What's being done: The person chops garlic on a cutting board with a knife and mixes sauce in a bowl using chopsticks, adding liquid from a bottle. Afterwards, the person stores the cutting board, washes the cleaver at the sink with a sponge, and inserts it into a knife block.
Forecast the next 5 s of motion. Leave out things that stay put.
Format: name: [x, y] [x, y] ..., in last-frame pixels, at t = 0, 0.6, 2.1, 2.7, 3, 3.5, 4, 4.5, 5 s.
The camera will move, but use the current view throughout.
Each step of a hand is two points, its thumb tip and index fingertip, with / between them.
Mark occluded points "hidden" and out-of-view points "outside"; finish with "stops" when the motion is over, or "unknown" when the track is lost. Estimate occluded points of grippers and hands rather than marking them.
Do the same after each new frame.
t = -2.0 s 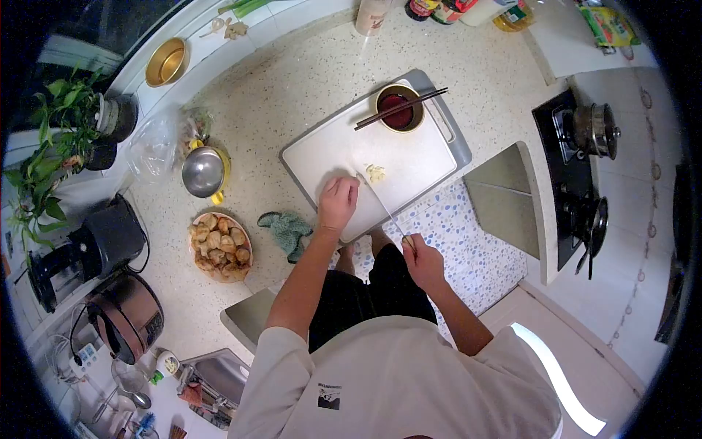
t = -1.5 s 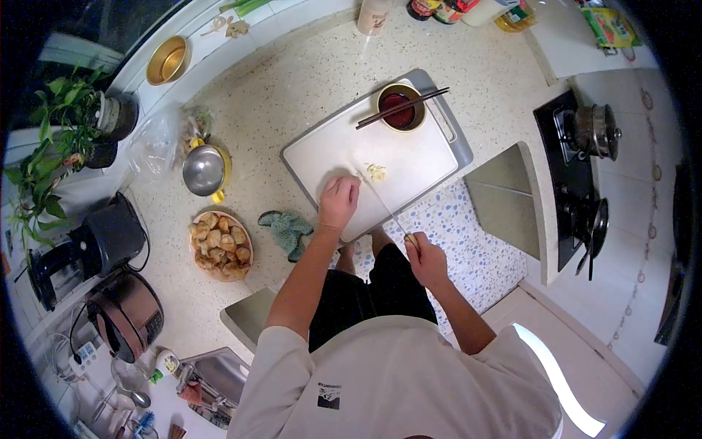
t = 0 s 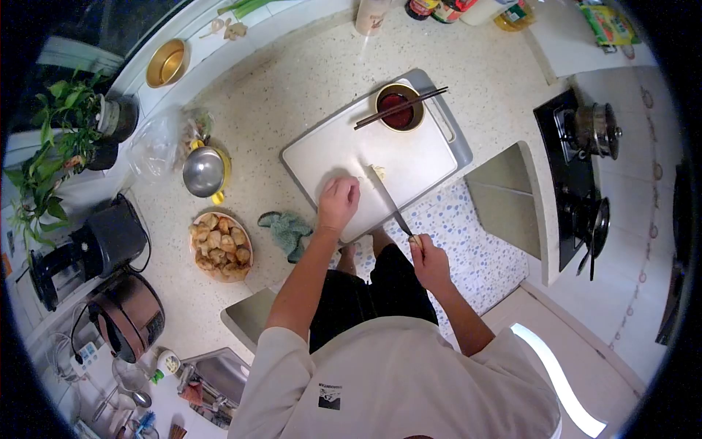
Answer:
left hand: [356, 185]/[353, 183] [353, 185]/[350, 182] [351, 184]/[350, 181] [350, 186]/[349, 183] [342, 179]/[337, 176] [360, 127]/[347, 122] [382, 121]/[366, 107] [388, 123]/[376, 105] [398, 126]/[384, 106]
right hand: [410, 245]/[414, 241] [403, 245]/[409, 242] [403, 244]/[407, 241] [399, 245]/[405, 243] [398, 243]/[405, 241] [394, 244]/[403, 242] [405, 236]/[413, 233] stops

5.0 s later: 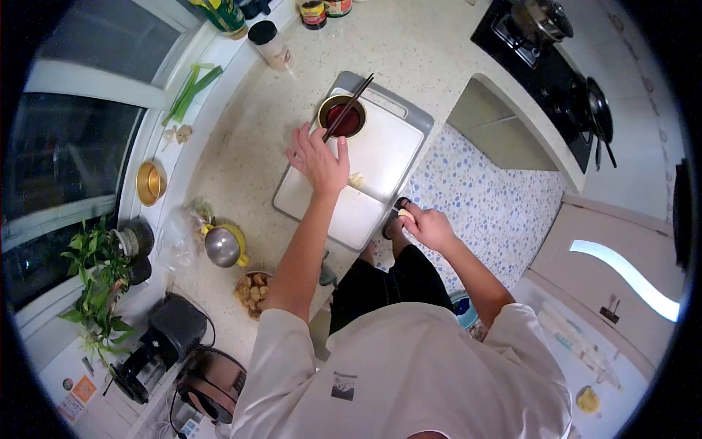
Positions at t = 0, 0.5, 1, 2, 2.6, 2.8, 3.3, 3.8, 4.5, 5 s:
cleaver with wooden handle: [374, 199] [376, 194] [377, 190] [382, 185] [380, 193] [379, 194] [376, 201] stops
left hand: [341, 137]/[321, 128] [354, 143]/[336, 129] [354, 138]/[335, 125] [358, 135]/[340, 122] [355, 144]/[338, 131] [354, 145]/[337, 130] [354, 151]/[338, 137] [355, 153]/[339, 138] [352, 159]/[336, 150] [355, 155]/[339, 144]
right hand: [402, 219]/[411, 213] [404, 214]/[412, 211] [405, 210]/[413, 207] [410, 204]/[418, 201] [408, 213]/[415, 209] [406, 214]/[414, 209] [402, 222]/[412, 219] [400, 226]/[409, 221] stops

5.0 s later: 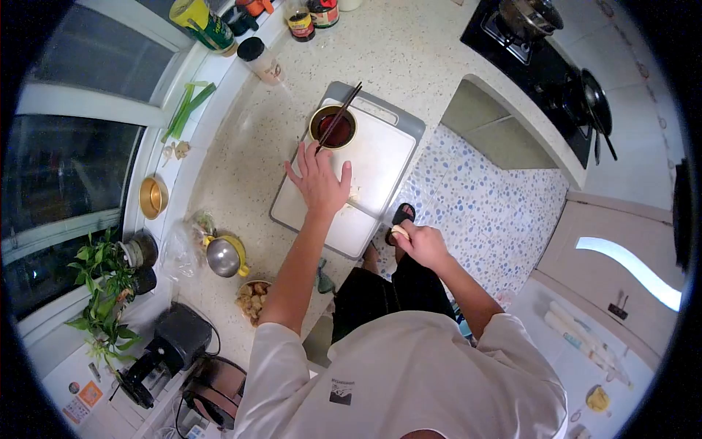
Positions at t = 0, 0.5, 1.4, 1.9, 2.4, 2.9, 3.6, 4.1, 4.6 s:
cleaver with wooden handle: [367, 213] [370, 210] [375, 204] [379, 198] [377, 202] [372, 206] [366, 219] [359, 227] [357, 229]
left hand: [344, 164]/[329, 154] [347, 160]/[331, 150] [348, 156]/[333, 147] [351, 152]/[335, 143] [351, 157]/[336, 149] [343, 164]/[329, 154] [338, 176]/[326, 168] [331, 183]/[319, 174] [329, 185]/[316, 176]
right hand: [395, 236]/[404, 230] [398, 232]/[407, 227] [404, 225]/[412, 219] [410, 217]/[416, 212] [408, 218]/[413, 213] [402, 225]/[410, 219] [394, 241]/[403, 235] [385, 250]/[395, 244] [382, 253]/[392, 248]

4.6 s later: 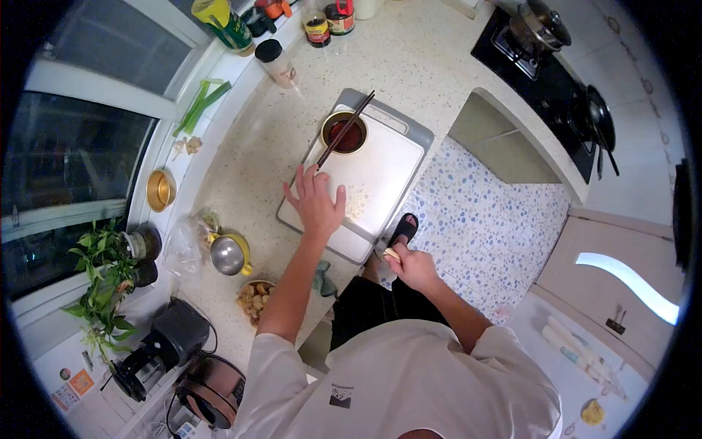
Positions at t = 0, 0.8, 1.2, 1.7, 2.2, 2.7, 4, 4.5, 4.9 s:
cleaver with wooden handle: [363, 234] [371, 225] [378, 218] [382, 213] [385, 209] [387, 204] [384, 191] [371, 202] [364, 220]
left hand: [339, 188]/[326, 179] [351, 176]/[338, 166] [357, 168]/[344, 158] [361, 163]/[349, 154] [365, 157]/[354, 148] [368, 152]/[356, 142] [297, 195]/[287, 191] [292, 206]/[279, 200] [301, 216]/[289, 210]
right hand: [387, 258]/[397, 254] [397, 248]/[405, 242] [402, 241]/[410, 237] [405, 236]/[413, 230] [408, 231]/[416, 228] [409, 227]/[419, 224] [411, 222]/[419, 217] [403, 232]/[410, 225] [394, 244]/[402, 236]

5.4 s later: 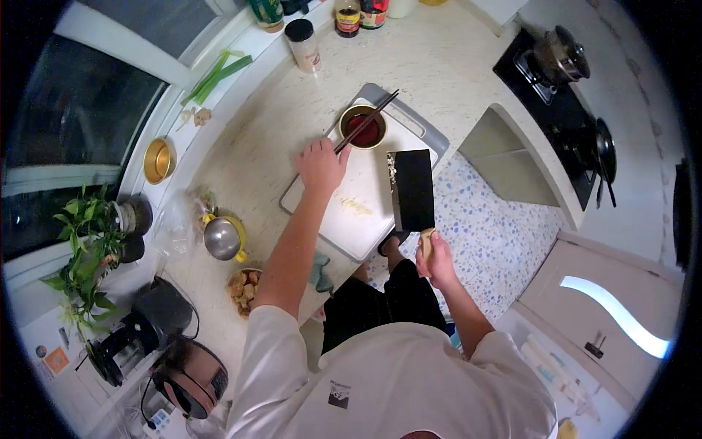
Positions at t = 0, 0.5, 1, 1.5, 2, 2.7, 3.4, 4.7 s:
cleaver with wooden handle: [414, 202] [425, 183] [400, 161] [404, 164] [396, 161] [392, 159] [390, 162] [423, 146]
pair of dark chopsticks: [365, 122] [349, 164] [354, 165] [347, 158] [344, 160] [319, 157] [327, 145] [290, 137]
left hand: [347, 150]/[328, 146] [343, 174]/[337, 183] [331, 195]/[326, 205] [329, 184]/[326, 195] [327, 193]/[325, 205] [292, 180]/[290, 189] [300, 155]/[294, 157] [282, 181]/[288, 190]
right hand: [438, 229]/[421, 242] [444, 211]/[426, 225] [427, 183]/[409, 201] [430, 187]/[413, 205] [420, 184]/[402, 201] [417, 196]/[429, 186] [421, 190]/[431, 176] [444, 188]/[452, 179]

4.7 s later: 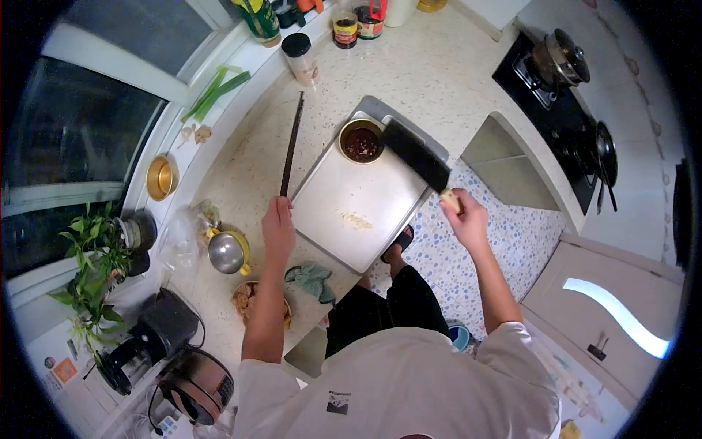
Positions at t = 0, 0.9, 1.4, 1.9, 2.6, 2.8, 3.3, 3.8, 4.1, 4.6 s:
cleaver with wooden handle: [422, 161] [437, 101] stops
pair of dark chopsticks: [291, 151] [309, 188] [356, 194] [440, 162] [432, 141] [406, 150] [357, 186] [349, 191] [357, 204] [374, 224]
small gold sauce bowl: [361, 140] [361, 140] [361, 140] [361, 140] [357, 153] [355, 194] [387, 284] [399, 271] [400, 269] [393, 271]
chopped garlic: [356, 221] [356, 221] [356, 221] [356, 221] [356, 221] [356, 221] [356, 221] [356, 221] [356, 221] [367, 234]
left hand: [283, 198]/[289, 206] [325, 232]/[335, 231] [358, 228]/[370, 232] [354, 187]/[345, 178] [352, 173]/[341, 162] [354, 215]/[341, 205] [396, 297]/[381, 292] [410, 278]/[401, 277] [413, 275]/[401, 278] [407, 275]/[396, 278]
right hand: [442, 203]/[451, 194] [446, 131]/[454, 122] [397, 199]/[392, 197] [438, 197]/[430, 193] [452, 171]/[446, 153] [438, 164]/[427, 151] [395, 179]/[379, 176] [384, 175]/[366, 177] [393, 181]/[375, 186] [404, 200]/[390, 206]

